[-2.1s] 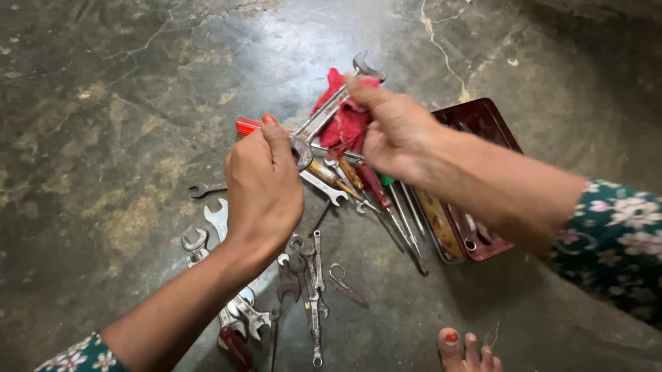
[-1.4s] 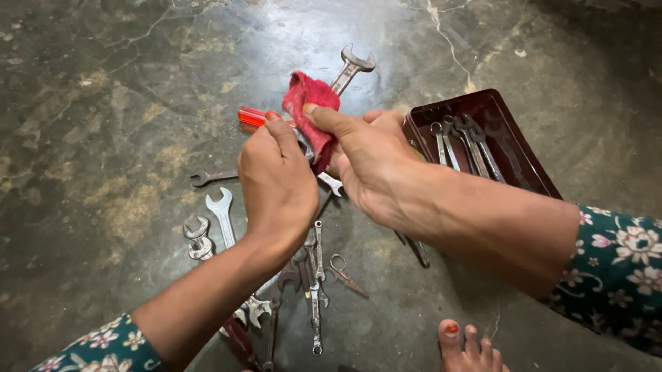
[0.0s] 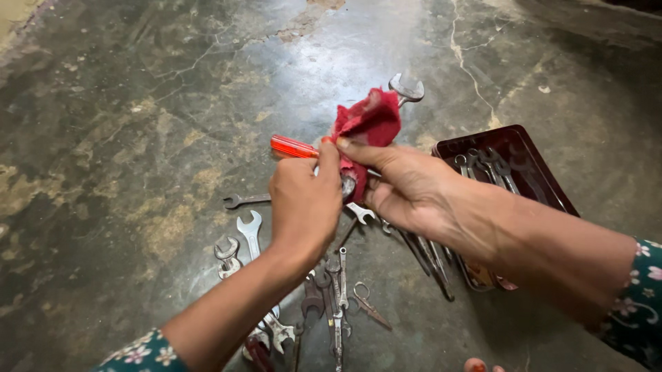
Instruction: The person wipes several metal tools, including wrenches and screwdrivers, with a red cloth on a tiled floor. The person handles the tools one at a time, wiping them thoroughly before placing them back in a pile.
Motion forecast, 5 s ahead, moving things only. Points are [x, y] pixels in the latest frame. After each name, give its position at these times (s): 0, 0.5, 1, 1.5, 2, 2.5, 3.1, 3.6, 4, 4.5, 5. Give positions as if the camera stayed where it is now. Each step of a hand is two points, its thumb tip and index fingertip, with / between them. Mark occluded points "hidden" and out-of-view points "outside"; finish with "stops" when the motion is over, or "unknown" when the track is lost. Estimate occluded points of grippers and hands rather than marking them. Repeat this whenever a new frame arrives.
large double open-ended steel wrench: [370, 136] [361, 133] [361, 127] [368, 121] [366, 128] [361, 115] [377, 121] [372, 99] [361, 113] [356, 104] [362, 130]
red cloth: [366, 132] [389, 105] [361, 120] [357, 131] [389, 94] [358, 131] [362, 136] [405, 68] [360, 129] [390, 74] [366, 142]
left hand: [330, 137]/[330, 184] [306, 130]/[314, 181] [310, 128]/[321, 175] [306, 120]/[318, 165] [320, 127]/[330, 179] [311, 119]/[320, 169] [316, 116]/[323, 165] [327, 100]/[329, 152] [309, 106]/[311, 152] [307, 107]/[317, 158] [316, 125]/[316, 173]
right hand: [348, 140]/[342, 139] [379, 94]/[376, 97] [357, 118]/[352, 118] [347, 145]/[341, 137] [381, 82]/[376, 85] [354, 130]/[345, 128] [353, 147]/[340, 144] [391, 62]/[386, 67] [343, 133]/[337, 132] [375, 60]/[374, 66] [346, 136]/[340, 138]

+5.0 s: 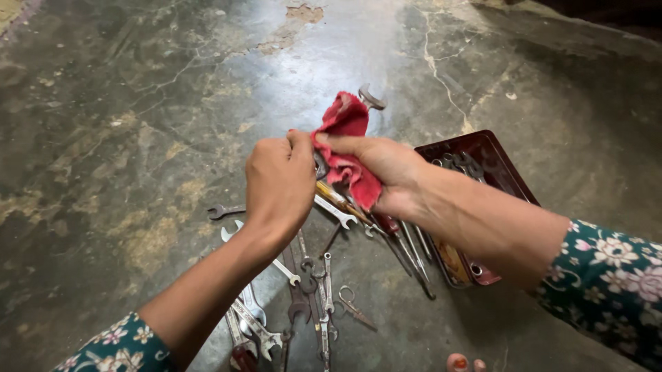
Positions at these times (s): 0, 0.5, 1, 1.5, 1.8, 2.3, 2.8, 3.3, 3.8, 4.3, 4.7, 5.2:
large double open-ended steel wrench: [341, 131] [356, 133] [372, 144] [360, 148] [337, 150] [345, 129] [285, 143] [327, 152] [340, 186] [348, 180] [330, 177] [336, 193]
red cloth: [346, 143] [408, 109] [430, 99] [420, 116] [411, 118] [415, 123] [353, 194] [404, 103] [396, 138] [380, 130] [362, 146] [381, 180]
left hand: [298, 127]/[300, 173] [304, 133]/[309, 175] [314, 146]/[297, 188] [303, 143]/[289, 187] [285, 138]/[292, 166] [281, 104]/[294, 128] [297, 159]/[279, 123] [318, 155]/[321, 143] [330, 191]/[333, 178] [339, 191]/[345, 169] [328, 181]/[325, 169] [326, 198]/[338, 188]
right hand: [327, 138]/[322, 140] [409, 86]/[397, 91] [417, 98]/[414, 107] [410, 125]/[407, 105] [393, 125]/[394, 112] [401, 119]/[396, 143] [339, 200]/[333, 188] [395, 101]/[398, 101] [406, 132]/[411, 119] [385, 129]/[368, 114] [373, 147]/[338, 121] [359, 164]/[362, 171]

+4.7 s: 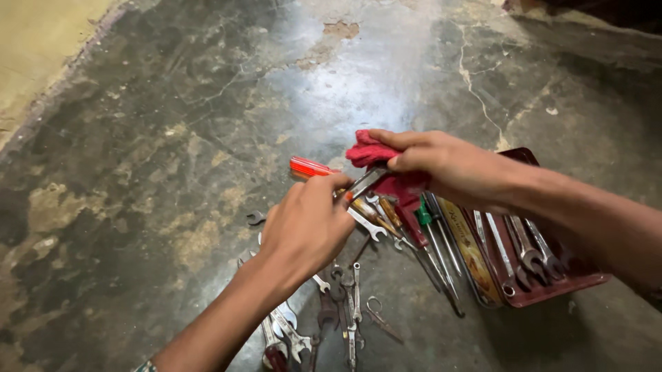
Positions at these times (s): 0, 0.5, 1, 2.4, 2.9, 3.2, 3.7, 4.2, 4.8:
large double open-ended steel wrench: [352, 192] [357, 208] [355, 211] [365, 178] [364, 184] [362, 177] [359, 153] [368, 163] [374, 164]
red cloth: [385, 163] [402, 197] [404, 207] [400, 164] [416, 166] [428, 154] [343, 183] [397, 141] [359, 180]
left hand: [349, 196]/[347, 184] [347, 212]/[359, 202] [334, 221]/[353, 207] [358, 182]/[353, 176] [329, 191]/[318, 201] [324, 175]/[325, 208] [306, 148]/[320, 196] [318, 161]/[323, 208] [324, 155]/[332, 197]
right hand: [395, 165]/[362, 137] [381, 180]/[383, 187] [388, 214]/[379, 201] [390, 156]/[379, 162] [413, 156]/[400, 157] [439, 133]/[416, 138] [344, 177]/[329, 177] [409, 124]/[391, 127] [362, 170]/[349, 166]

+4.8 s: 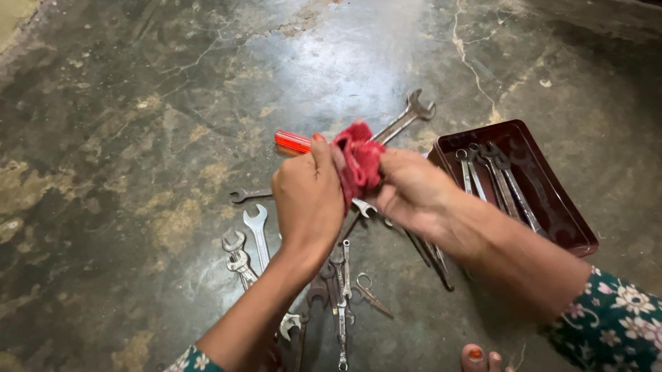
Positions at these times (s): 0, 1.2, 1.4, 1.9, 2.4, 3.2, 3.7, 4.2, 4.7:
large double open-ended steel wrench: [374, 143] [365, 135] [368, 137] [365, 138] [365, 130] [364, 128] stops
red cloth: [357, 160] [386, 115] [352, 159] [393, 117] [350, 153] [352, 154] [358, 143] [394, 110] [352, 152]
left hand: [322, 133]/[328, 178] [309, 127]/[324, 169] [308, 128]/[320, 175] [310, 128]/[323, 169] [304, 126]/[317, 174] [303, 126]/[318, 172] [299, 125]/[313, 176] [300, 122]/[312, 177] [303, 121]/[328, 172]
right hand: [361, 149]/[346, 145] [401, 103]/[393, 100] [357, 149]/[344, 150] [404, 102]/[402, 99] [358, 141]/[344, 142] [359, 136]/[345, 139] [369, 128]/[360, 121] [401, 93]/[393, 90] [348, 131]/[338, 134]

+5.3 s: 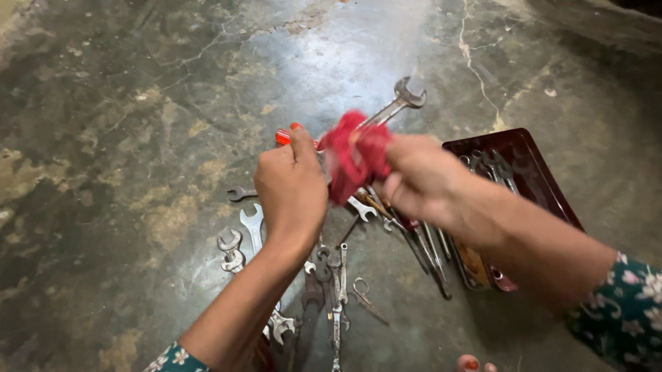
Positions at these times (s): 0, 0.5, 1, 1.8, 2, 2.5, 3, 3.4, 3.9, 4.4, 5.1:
large double open-ended steel wrench: [365, 130] [361, 130] [362, 125] [372, 135] [374, 140] [379, 143] [367, 127] [380, 119] [382, 115] [367, 121] [379, 142]
red cloth: [354, 153] [389, 114] [348, 153] [433, 128] [429, 128] [436, 126] [405, 110] [357, 137] [396, 98] [360, 151] [417, 114]
left hand: [298, 124]/[313, 176] [301, 121]/[313, 170] [298, 120]/[317, 172] [310, 124]/[314, 175] [315, 125]/[316, 178] [320, 133]/[321, 182] [302, 123]/[313, 175] [317, 122]/[330, 168] [316, 118]/[330, 166] [314, 123]/[330, 164] [324, 136]/[328, 184]
right hand: [372, 128]/[359, 129] [397, 99]/[392, 92] [358, 141]/[343, 138] [434, 79]/[416, 103] [437, 98]/[423, 104] [440, 83]/[430, 104] [419, 82]/[394, 89] [357, 121]/[344, 126] [414, 89]/[402, 87] [358, 124]/[347, 131] [418, 95]/[412, 91]

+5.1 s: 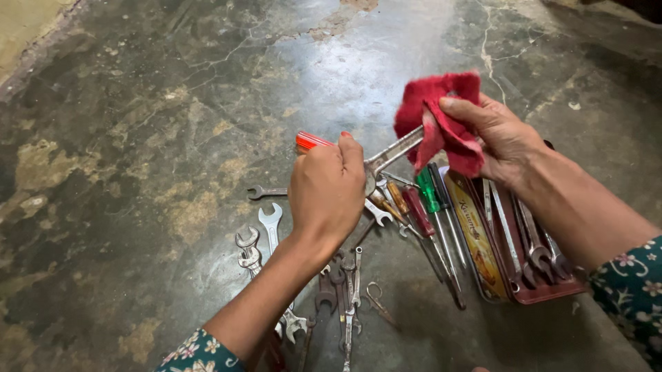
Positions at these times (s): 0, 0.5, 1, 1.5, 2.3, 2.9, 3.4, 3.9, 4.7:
large double open-ended steel wrench: [403, 145] [386, 132] [366, 129] [316, 133] [387, 155] [390, 154] [394, 155] [395, 155] [406, 144]
red cloth: [441, 119] [442, 135] [430, 160] [402, 207] [425, 112] [442, 111] [444, 106] [436, 106] [466, 108]
left hand: [350, 136]/[350, 184] [346, 125]/[328, 115] [326, 118]/[324, 121] [342, 149]/[335, 128] [373, 175]/[380, 156] [357, 185]/[383, 167] [365, 185]/[389, 166] [366, 185]/[391, 165] [380, 149]/[362, 184]
right hand: [443, 100]/[436, 96] [456, 93]/[439, 108] [438, 111]/[419, 133] [373, 180]/[380, 194] [424, 124]/[412, 74] [421, 119]/[416, 102] [417, 102]/[417, 102] [410, 92]/[413, 114] [465, 79]/[456, 99]

